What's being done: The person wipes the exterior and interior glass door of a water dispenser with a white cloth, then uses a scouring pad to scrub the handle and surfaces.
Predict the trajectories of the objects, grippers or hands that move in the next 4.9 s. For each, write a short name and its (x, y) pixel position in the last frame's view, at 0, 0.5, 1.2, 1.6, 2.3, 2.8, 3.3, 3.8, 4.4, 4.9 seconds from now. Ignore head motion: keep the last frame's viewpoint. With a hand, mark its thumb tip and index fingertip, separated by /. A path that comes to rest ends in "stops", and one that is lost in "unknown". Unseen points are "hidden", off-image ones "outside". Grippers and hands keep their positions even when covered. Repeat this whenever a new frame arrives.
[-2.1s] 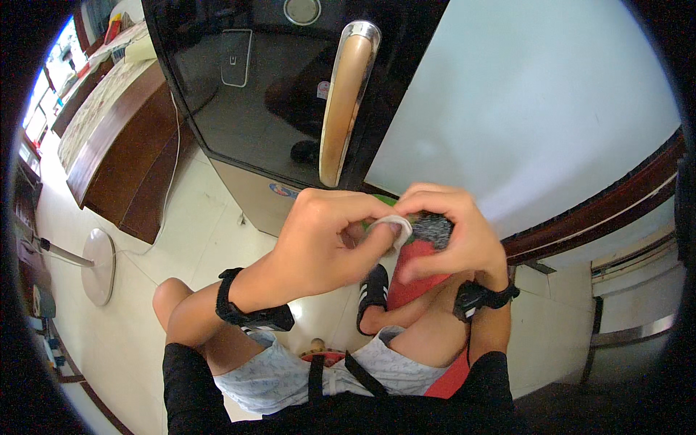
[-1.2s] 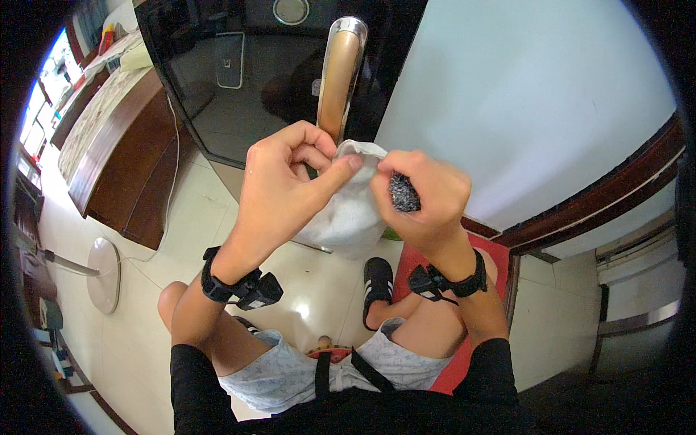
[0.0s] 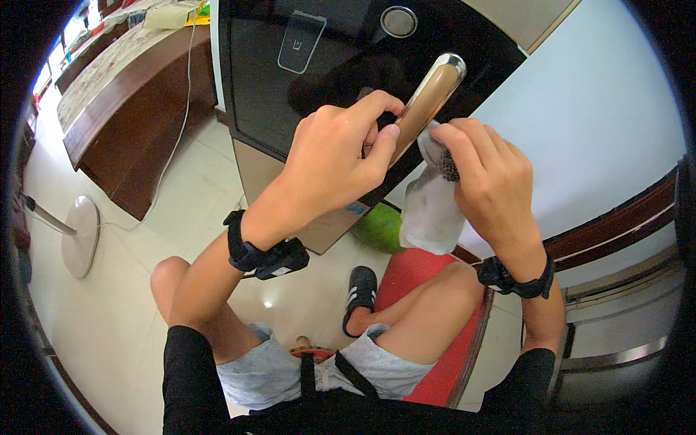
white cloth: (431, 204) (375, 239) (324, 268) (308, 265) (343, 284) (317, 301) (341, 313) (427, 204) (427, 190) (436, 145)
steel wool scouring pad: (448, 165) (464, 160) (365, 283) (370, 275) (367, 276) (348, 284) (354, 272) (463, 211) (460, 181) (458, 160)
left hand: (393, 129)/(396, 112) (410, 150)/(395, 116) (317, 279)/(315, 274) (331, 292)/(330, 292) (343, 290)/(342, 278) (315, 319)/(301, 306) (350, 289)/(338, 274) (373, 227)/(393, 180) (423, 233)/(405, 147) (416, 212)/(415, 176)
right hand: (458, 156)/(446, 135) (435, 138)/(466, 144) (361, 289)/(364, 276) (369, 281)/(364, 268) (358, 293)/(339, 280) (331, 314)/(332, 287) (342, 315)/(328, 281) (431, 195)/(435, 192) (434, 158)/(437, 178) (424, 134)/(448, 162)

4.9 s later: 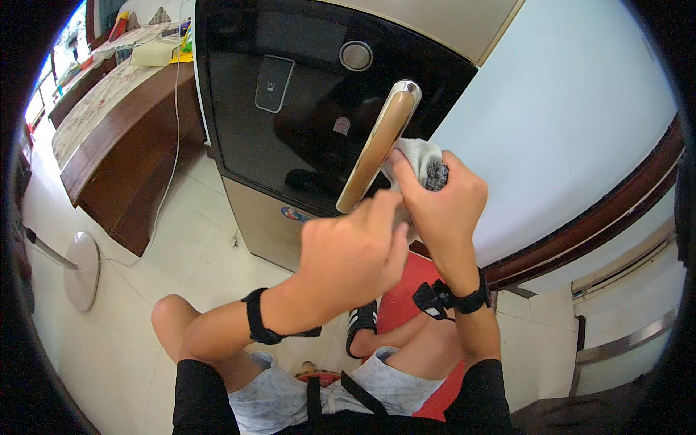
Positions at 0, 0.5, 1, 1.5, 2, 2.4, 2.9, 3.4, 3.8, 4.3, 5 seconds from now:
white cloth: (413, 163) (392, 181) (412, 162) (412, 182) (400, 166) (395, 179) (390, 199) (386, 204) (387, 206) (397, 190) (402, 173)
steel wool scouring pad: (436, 175) (437, 155) (440, 158) (465, 194) (423, 228) (425, 211) hidden hidden hidden (429, 203) (452, 173)
left hand: (398, 231)/(394, 197) (367, 177)/(356, 150) (386, 207)/(394, 171) (395, 223)/(388, 161) (389, 219)/(383, 167) (391, 226)/(387, 176) (374, 195)/(364, 174) (373, 190)/(360, 170) (369, 182)/(356, 168) (368, 180)/(355, 163) (367, 181)/(354, 158)
right hand: (400, 154)/(427, 178) (395, 146)/(444, 131) (402, 144)/(453, 129) (427, 178)/(454, 145) (420, 218)/(389, 172) (430, 202)/(393, 151) (433, 188)/(392, 144) (432, 199)/(394, 157) (437, 194)/(401, 149) (442, 193)/(413, 139) (456, 169)/(431, 107)

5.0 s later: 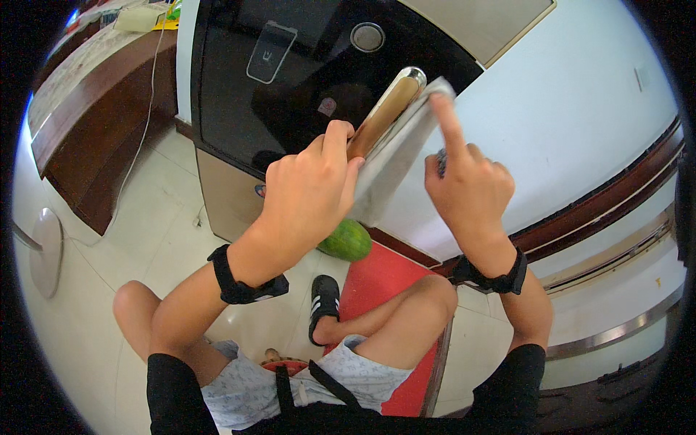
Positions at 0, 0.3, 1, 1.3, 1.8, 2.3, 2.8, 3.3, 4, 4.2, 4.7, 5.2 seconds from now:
white cloth: (391, 158) (394, 158) (379, 180) (385, 171) (395, 158) (397, 145) (372, 186) (362, 191) (343, 217) (370, 192) (339, 226) (351, 237)
steel wool scouring pad: (442, 163) (444, 159) (419, 179) (423, 178) (432, 167) (431, 161) hidden hidden hidden hidden hidden hidden
left hand: (357, 162)/(347, 137) (356, 161)/(347, 136) (358, 162)/(348, 137) (359, 163)/(352, 138) (356, 163)/(350, 136) (354, 162)/(350, 140) (354, 160)/(349, 141) (352, 138)/(344, 131) (353, 160)/(340, 144) (343, 152)/(330, 139) (341, 143)/(327, 119) (336, 141)/(319, 105)
right hand: (444, 161)/(432, 96) (449, 156)/(439, 94) (429, 171)/(411, 116) (428, 176)/(421, 114) (437, 166)/(435, 97) (433, 162)/(434, 92) (413, 177)/(392, 125) (435, 164)/(396, 119) (376, 195)/(347, 165) (401, 157)/(385, 115) (356, 195)/(330, 168) (353, 195)/(336, 166)

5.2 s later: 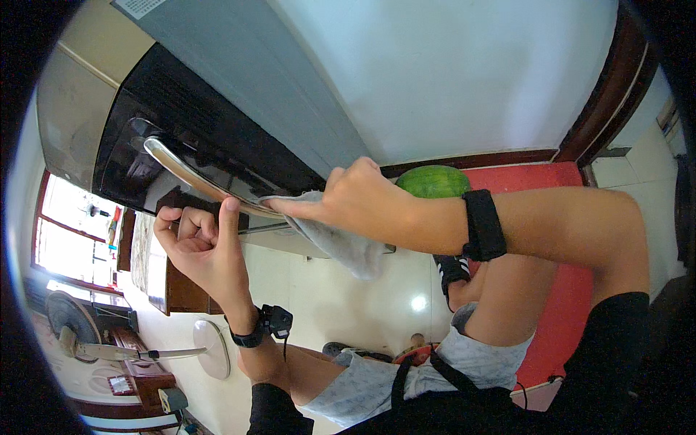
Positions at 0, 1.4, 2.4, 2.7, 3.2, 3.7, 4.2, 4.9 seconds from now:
white cloth: (343, 241) (307, 219) (280, 237) (266, 236) (268, 175) (226, 236) (247, 214) (249, 222)
steel wool scouring pad: hidden (327, 246) (293, 185) (269, 174) (290, 168) (252, 240) (338, 148) (347, 171)
black-framed glass dispenser door with gold handle: (174, 163) (174, 163) (174, 163) (174, 163) (174, 163) (174, 163) (174, 163) (220, 153)
left hand: (229, 198)/(186, 202) (251, 206)/(240, 207) (259, 215)/(250, 211) (258, 211)/(245, 209) (302, 220)/(276, 207) (231, 274)/(188, 219) (230, 196)/(224, 181) (259, 205)/(240, 197)
right hand: (321, 198)/(269, 198) (330, 247)/(315, 220) (262, 194)/(275, 182) (242, 176)/(250, 163) (264, 160)/(260, 139) (246, 234)/(245, 216) (303, 108)/(303, 103) (331, 149)/(334, 150)

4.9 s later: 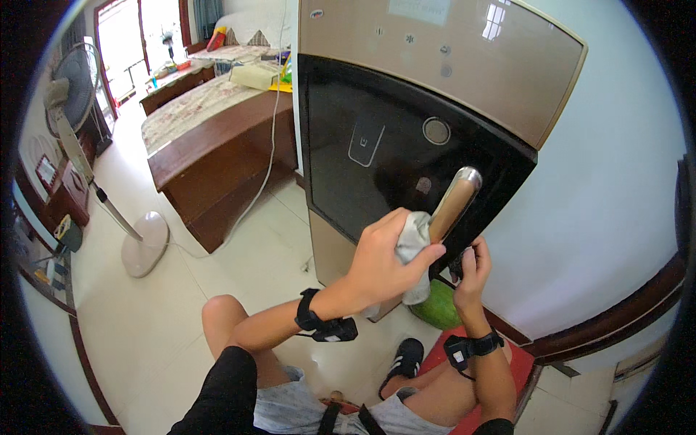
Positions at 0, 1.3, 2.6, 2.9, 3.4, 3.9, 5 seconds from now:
white cloth: (415, 250) (220, 141) (225, 243) (258, 132) (256, 135) (252, 212) (313, 215)
steel wool scouring pad: (459, 265) (339, 327) (330, 327) (335, 330) (339, 328) stops
black-framed glass dispenser door with gold handle: (397, 169) (296, 202) (289, 211) (291, 203) (297, 204) (302, 218) (305, 228)
left hand: (440, 251)/(425, 230) (230, 68)/(231, 53) (265, 181)/(265, 171) (308, 84)/(293, 94) (298, 80)/(274, 101) (300, 330)/(274, 207) (299, 234)/(271, 226)
right hand: (466, 247)/(461, 247) (328, 297)/(312, 320) (321, 298)/(309, 321) (322, 299)/(312, 324) (328, 298)/(315, 323) (330, 298)/(315, 318) (330, 300)/(321, 328)

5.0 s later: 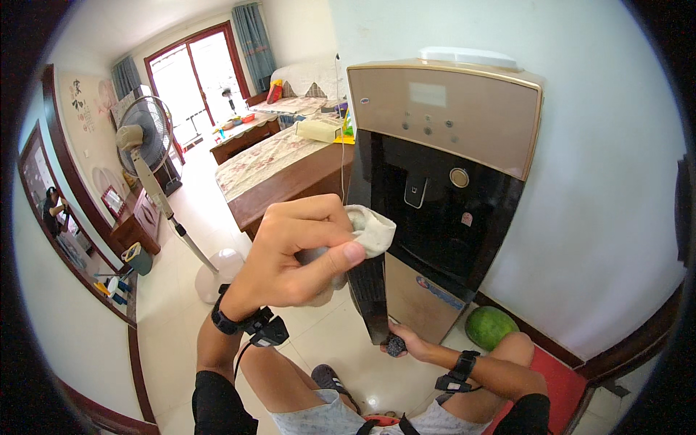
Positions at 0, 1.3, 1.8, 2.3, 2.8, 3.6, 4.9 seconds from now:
white cloth: (364, 237) (283, 280) (323, 324) (317, 317) (293, 327) (356, 352) (410, 356)
steel wool scouring pad: (395, 345) (367, 349) (366, 350) (367, 356) (396, 353) (398, 363) hidden
black-framed glass dispenser door with gold handle: (368, 261) (326, 237) (322, 233) (314, 231) (304, 226) stops
left hand: (357, 244)/(344, 244) (297, 285)/(296, 284) (325, 329)/(328, 331) (310, 319)/(313, 321) (256, 287)/(263, 292) (345, 322)/(357, 327) (369, 333)/(368, 323)
right hand: (386, 318)/(378, 343) (364, 318)/(351, 347) (363, 314)/(353, 343) (365, 317)/(340, 343) (393, 318)/(368, 342) (388, 355)/(391, 350) (405, 371)/(405, 371)

